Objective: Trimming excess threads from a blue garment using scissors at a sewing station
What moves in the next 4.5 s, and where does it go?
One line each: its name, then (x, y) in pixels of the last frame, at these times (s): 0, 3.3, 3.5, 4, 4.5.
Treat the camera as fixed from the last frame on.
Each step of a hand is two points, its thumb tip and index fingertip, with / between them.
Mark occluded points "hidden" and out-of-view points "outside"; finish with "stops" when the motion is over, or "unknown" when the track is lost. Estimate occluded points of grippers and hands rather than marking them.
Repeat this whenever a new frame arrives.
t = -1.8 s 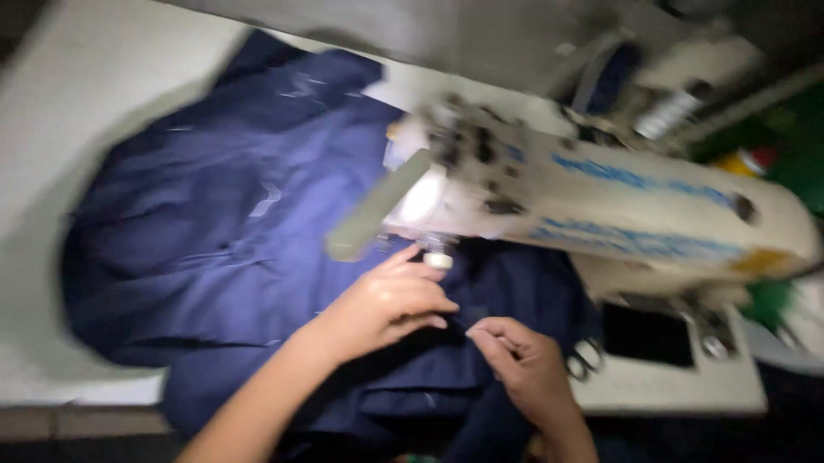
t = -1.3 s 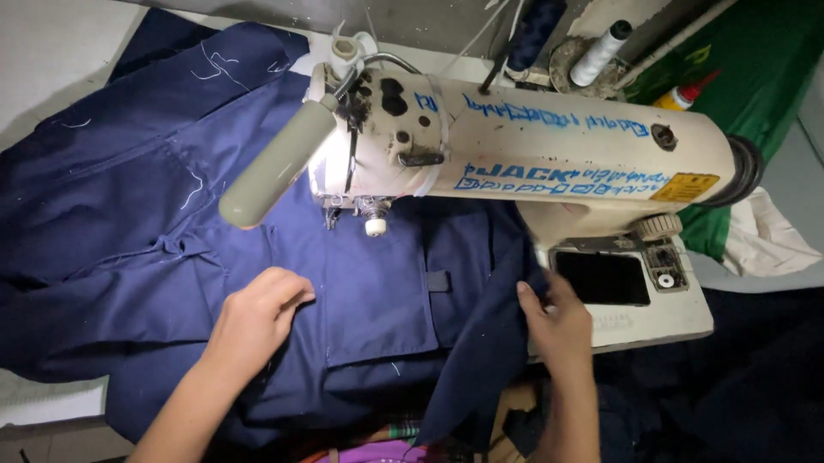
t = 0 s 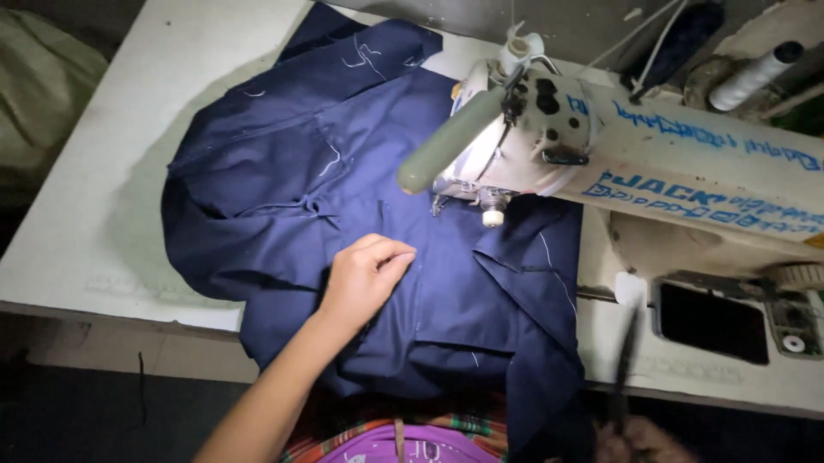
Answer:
navy blue garment: (380, 231) (365, 199) (363, 197) (360, 197) (361, 208)
dark metal scissors: (623, 379) (584, 262) stops
left hand: (408, 256)/(412, 255) (422, 194)/(431, 200) (422, 192)/(427, 195) stops
right hand: (622, 453)/(599, 443) (466, 270)/(446, 281) (465, 231)/(460, 228) (477, 222)/(473, 218) (478, 221)/(477, 216)

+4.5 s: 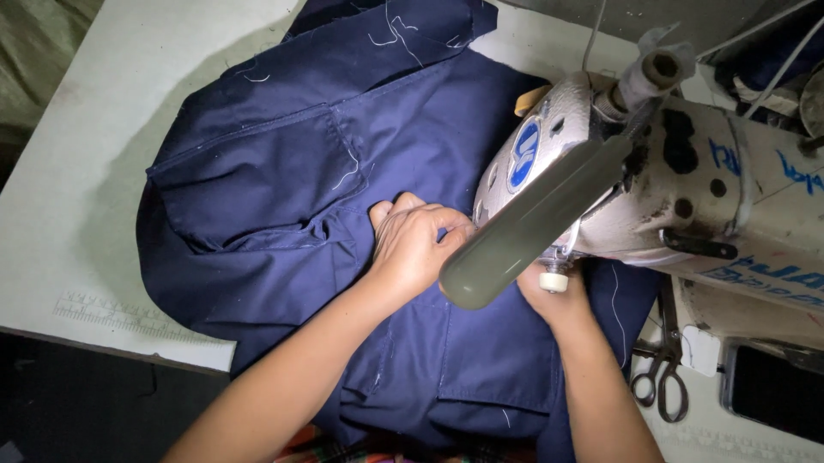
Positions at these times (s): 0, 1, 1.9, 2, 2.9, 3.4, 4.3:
navy blue garment: (380, 225) (381, 239) (381, 239) (393, 247) (412, 232) (410, 223) (411, 192)
left hand: (464, 228)/(467, 234) (422, 195)/(430, 191) (426, 304)/(448, 309) (442, 342)/(468, 322) (428, 311)/(460, 310) (433, 301)/(463, 292) (430, 245)/(458, 244)
right hand: (513, 236)/(513, 230) (599, 231)/(589, 233) (633, 404)/(689, 362) (571, 414)/(642, 354) (621, 352)/(623, 309) (626, 304)/(628, 263) (785, 399)/(799, 361)

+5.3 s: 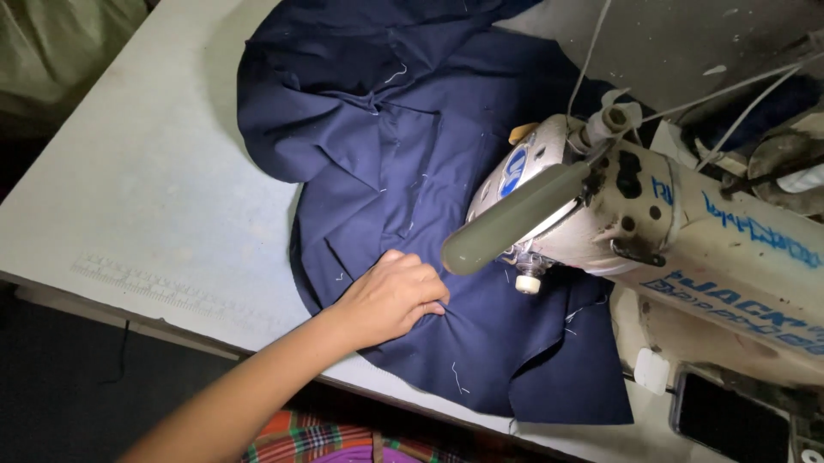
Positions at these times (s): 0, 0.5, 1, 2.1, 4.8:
navy blue garment: (425, 199) (421, 198) (420, 199) (418, 192) (403, 241)
left hand: (446, 313)/(442, 302) (446, 316)/(431, 309) (437, 255)/(449, 252) (437, 241)/(406, 250) (386, 390)/(376, 391)

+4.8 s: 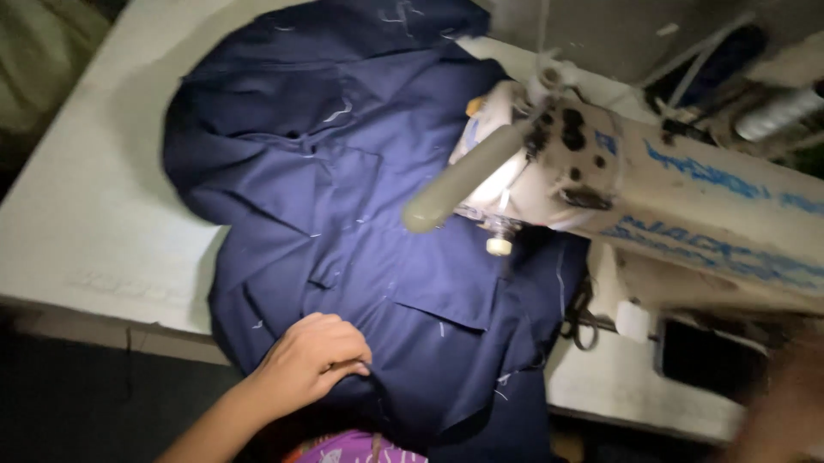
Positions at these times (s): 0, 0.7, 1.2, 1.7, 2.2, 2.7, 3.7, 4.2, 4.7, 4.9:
navy blue garment: (373, 225) (375, 242) (372, 255) (374, 255) (364, 253) (364, 261) (346, 262) (254, 302) (205, 180) (233, 249)
dark metal scissors: (581, 306) (601, 292) (599, 356) (488, 338) (549, 349) (547, 348) (592, 350) (489, 442) outside outside
left hand: (371, 367)/(362, 369) (393, 303)/(396, 307) (413, 221)/(428, 280) (416, 240)/(414, 263) (397, 337)/(405, 288) (399, 288)/(398, 282) (352, 166)/(343, 120) (252, 197)/(236, 187) outside outside
right hand: (758, 329)/(758, 355) (606, 292)/(598, 266) (551, 338)/(540, 323) (429, 333)/(447, 337) (491, 315)/(499, 284) (482, 326)/(474, 301) (529, 300)/(551, 319) outside/(442, 452) outside outside

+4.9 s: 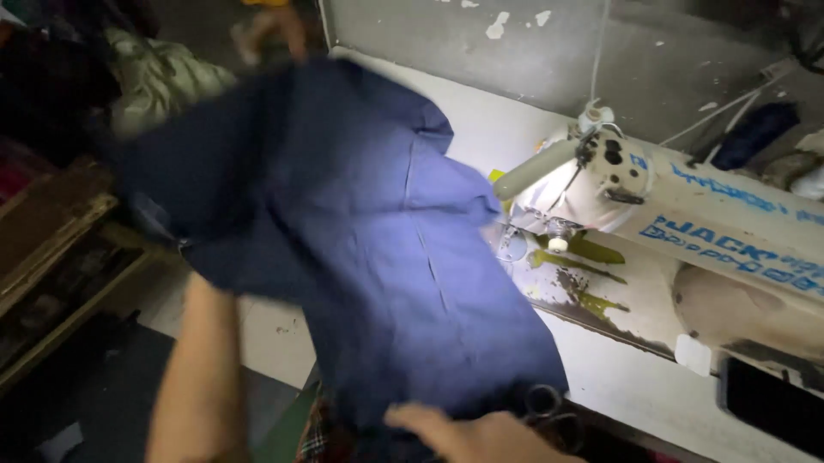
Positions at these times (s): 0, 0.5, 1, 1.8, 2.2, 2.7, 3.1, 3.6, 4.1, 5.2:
navy blue garment: (360, 225) (364, 257) (373, 258) (377, 255) (375, 254) (373, 254) (378, 255) stops
dark metal scissors: (515, 418) (558, 358) (601, 397) (556, 303) (572, 319) (554, 305) (559, 289) (559, 301) (493, 319) (480, 328)
left hand: (222, 188)/(229, 174) (378, 223)/(384, 220) (501, 290)/(506, 254) (505, 246)/(506, 247) (505, 278)/(508, 258) (505, 247)/(501, 249) (450, 193)/(462, 199) (425, 251)/(428, 260) (407, 299)/(405, 276) (384, 281)/(394, 274)
right hand: (416, 434)/(416, 389) (496, 321)/(524, 332) (563, 360)/(565, 356) (503, 269)/(518, 284) (564, 284)/(553, 282) (520, 280)/(526, 291) (526, 262)/(530, 285) (515, 268)/(522, 285) (454, 313)/(480, 325) (430, 319)/(447, 333)

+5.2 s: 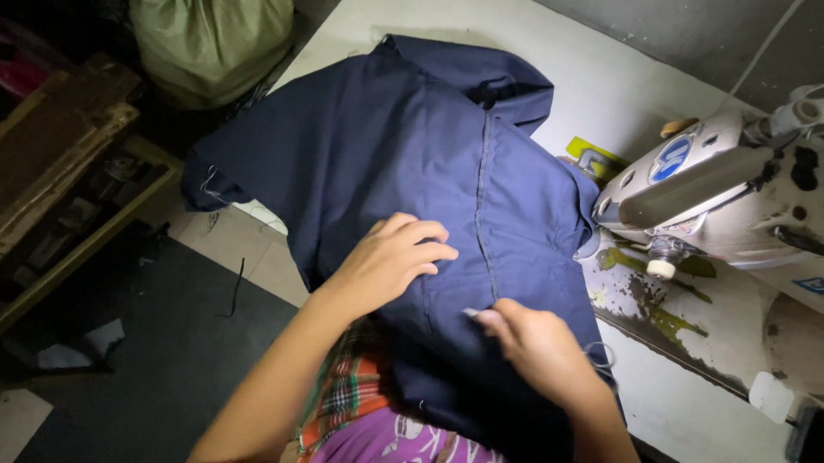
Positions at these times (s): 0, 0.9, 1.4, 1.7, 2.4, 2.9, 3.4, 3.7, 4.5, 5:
navy blue garment: (425, 225) (419, 217) (418, 219) (416, 221) (422, 223) (421, 224) (415, 222) (416, 229) (411, 237) (408, 232)
dark metal scissors: (541, 342) (496, 307) (533, 319) (544, 309) (549, 316) (501, 315) (581, 332) (604, 390) (574, 361) (630, 448)
left hand: (432, 269)/(446, 263) (418, 223)/(419, 237) (435, 324)/(441, 282) (431, 257)/(430, 263) (431, 306)/(428, 308) (410, 278)/(407, 282) (421, 267)/(415, 273) (445, 181)/(450, 184) (332, 116)/(310, 95) (297, 199)/(299, 175)
right hand: (481, 321)/(498, 338) (419, 295)/(458, 306) (480, 316)/(510, 325) (495, 301)/(511, 312) (502, 277)/(515, 297) (449, 310)/(466, 308) (525, 292)/(536, 313) (527, 347)/(550, 359) (531, 334)/(577, 358) (577, 429)/(619, 441)

